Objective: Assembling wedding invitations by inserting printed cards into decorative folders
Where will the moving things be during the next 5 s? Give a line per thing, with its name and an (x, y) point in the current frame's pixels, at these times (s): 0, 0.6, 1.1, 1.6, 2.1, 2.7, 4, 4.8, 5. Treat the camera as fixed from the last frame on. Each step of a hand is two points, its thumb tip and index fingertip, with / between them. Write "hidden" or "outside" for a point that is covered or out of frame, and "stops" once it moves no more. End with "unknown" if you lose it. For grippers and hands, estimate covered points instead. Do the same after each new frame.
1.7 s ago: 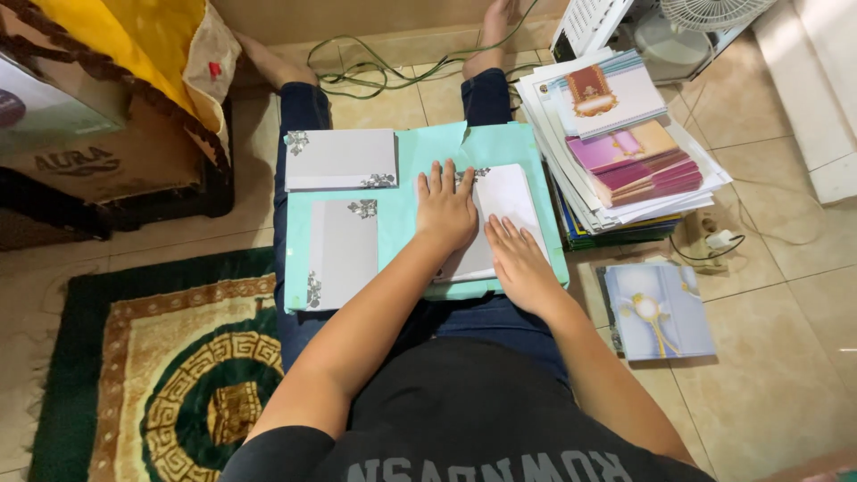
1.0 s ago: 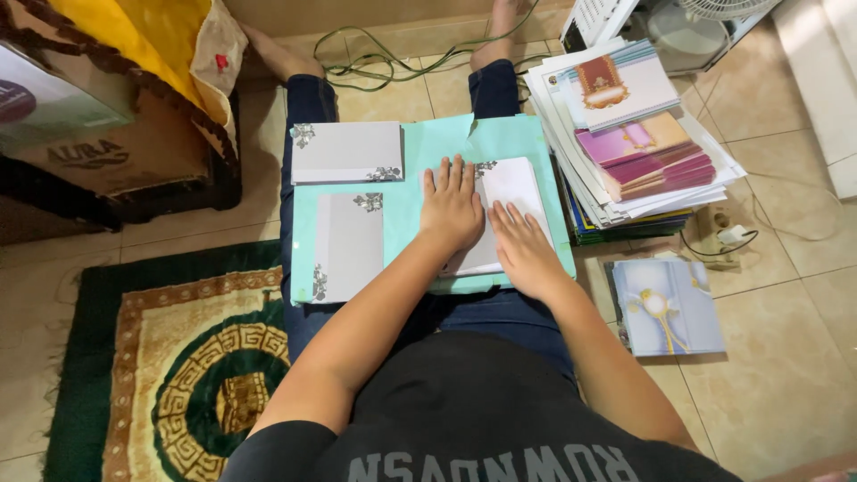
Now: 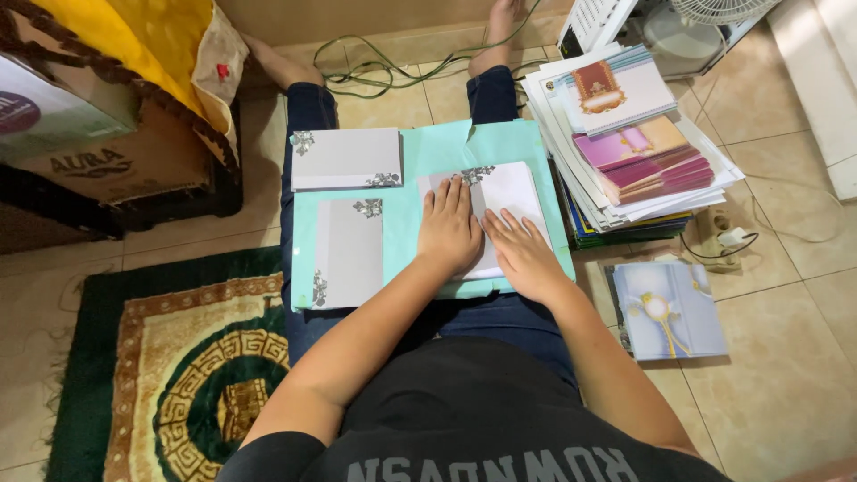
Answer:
left hand: (475, 220)/(465, 186) (475, 219)/(465, 185) (474, 220)/(464, 186) (475, 217)/(472, 183) (478, 200)/(472, 171) stops
right hand: (500, 252)/(482, 224) (492, 220)/(472, 193) (491, 224)/(473, 196) (497, 238)/(480, 209) (491, 224)/(481, 191) (496, 239)/(483, 209) (489, 222)/(479, 191) (487, 209)/(475, 181) (500, 251)/(480, 218)

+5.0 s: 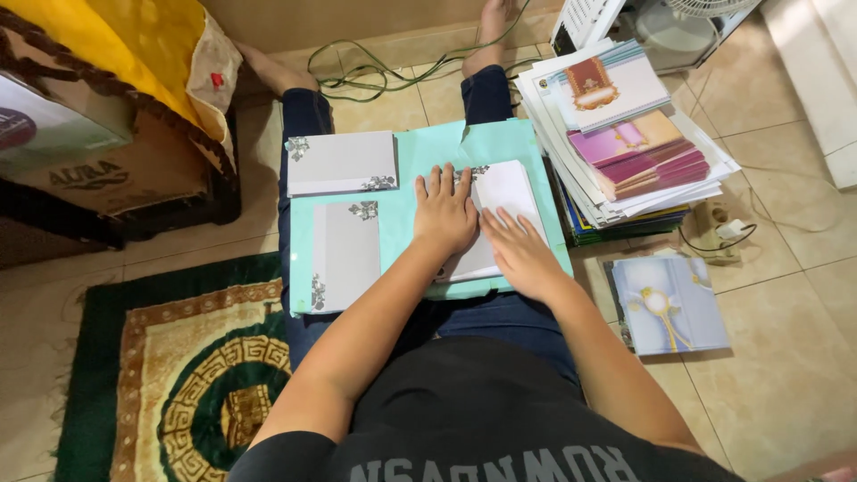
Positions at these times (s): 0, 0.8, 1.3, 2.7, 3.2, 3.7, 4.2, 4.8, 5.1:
left hand: (469, 202)/(466, 171) (473, 203)/(464, 173) (472, 203)/(462, 173) (483, 242)/(477, 208) (482, 240)/(483, 210) (483, 241)/(482, 211) (490, 256)/(484, 216) (478, 280)/(489, 249) (479, 279)/(483, 263)
right hand: (497, 251)/(477, 219) (495, 247)/(483, 215) (483, 205)/(471, 177) (479, 193)/(465, 166) stops

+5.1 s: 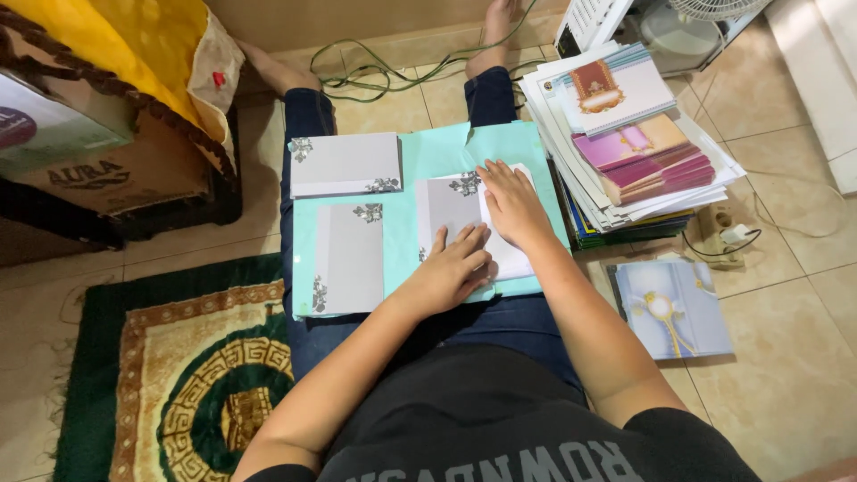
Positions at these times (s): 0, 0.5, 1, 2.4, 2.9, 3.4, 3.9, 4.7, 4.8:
grey floral invitation folder: (454, 229) (411, 234) (332, 254) stops
grey floral invitation folder: hidden (482, 229) (482, 229) (484, 224) (478, 226) (475, 225) (476, 223) (459, 227) (459, 227)
left hand: (484, 283)/(488, 267) (400, 283)/(446, 251) (336, 299)/(366, 273) (498, 236)/(495, 206) (501, 225)/(492, 204) (496, 219)/(489, 203) (502, 226)/(490, 206) (466, 225)/(442, 172) (467, 224)/(443, 171)
right hand: (487, 192)/(477, 168) (489, 194)/(478, 173) (488, 195)/(477, 172) (537, 232)/(545, 206) (513, 245)/(516, 215) (500, 265)/(499, 221) (553, 229)/(547, 207) (485, 250)/(477, 222) (488, 251)/(479, 223)

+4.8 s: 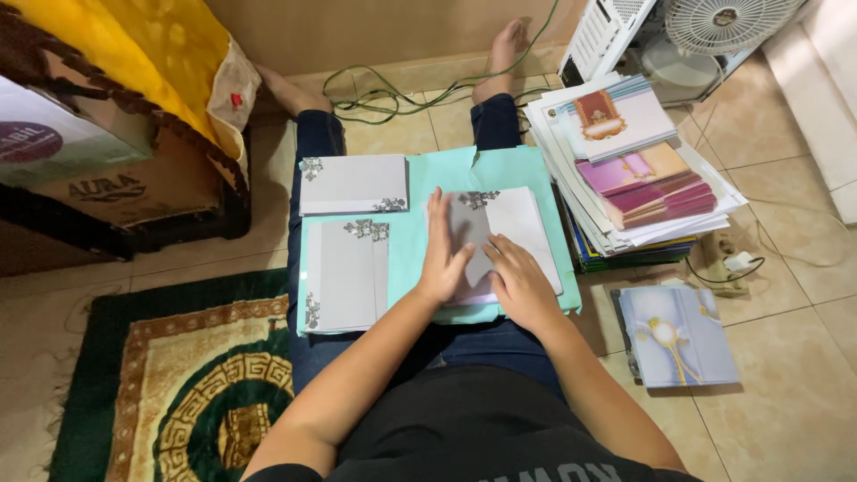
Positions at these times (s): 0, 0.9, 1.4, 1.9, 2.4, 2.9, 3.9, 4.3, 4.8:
left hand: (472, 245)/(450, 194) (478, 230)/(475, 201) (476, 230)/(472, 199) (477, 228)/(471, 199) (476, 227)/(469, 200) (476, 228)/(469, 199) (479, 221)/(473, 194) (478, 220)/(472, 193) (477, 222)/(479, 195)
right hand: (491, 273)/(483, 244) (495, 234)/(477, 205) (498, 250)/(482, 221) (500, 260)/(482, 232) (491, 227)/(473, 198) (495, 251)/(485, 219) (490, 229)/(481, 201) (500, 265)/(480, 237) (492, 236)/(480, 205)

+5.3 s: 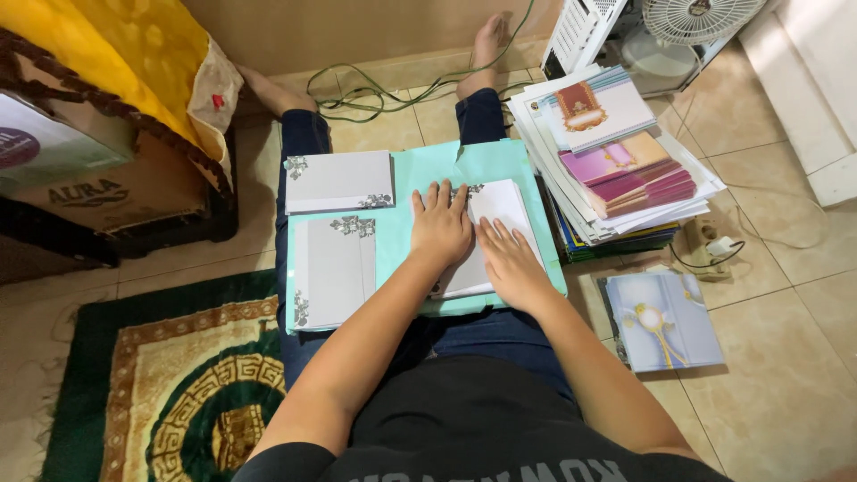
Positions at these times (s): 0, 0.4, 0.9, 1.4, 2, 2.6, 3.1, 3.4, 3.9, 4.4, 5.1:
right hand: (489, 260)/(476, 228) (482, 236)/(470, 207) (481, 232)/(468, 202) (492, 269)/(479, 237) (490, 257)/(472, 229) (479, 223)/(456, 196) (484, 240)/(464, 212) (479, 225)/(457, 198) (481, 236)/(460, 207) (484, 249)/(463, 222) (479, 233)/(468, 204)

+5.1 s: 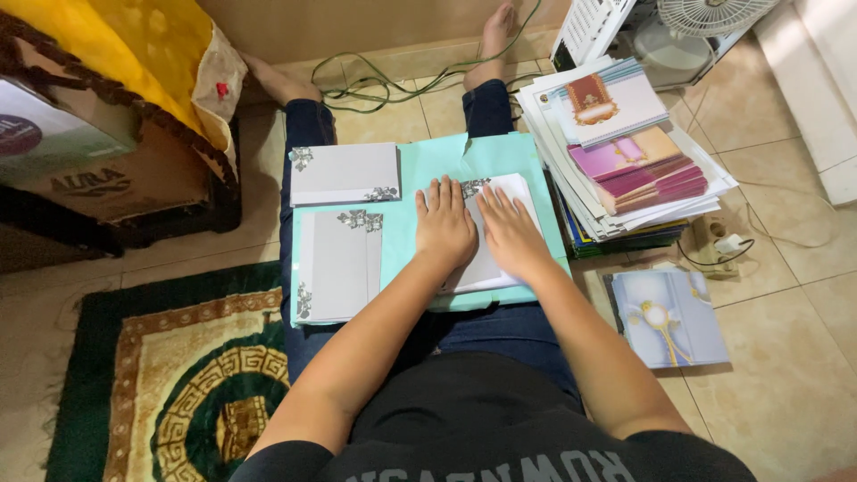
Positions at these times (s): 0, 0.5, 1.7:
grey floral invitation folder: (459, 237) (456, 235) (335, 258)
left hand: (465, 211)/(455, 184) (494, 279)/(495, 232) (446, 373)/(434, 364)
right hand: (487, 227)/(476, 198) (510, 239)/(496, 233) (512, 244)/(499, 238)

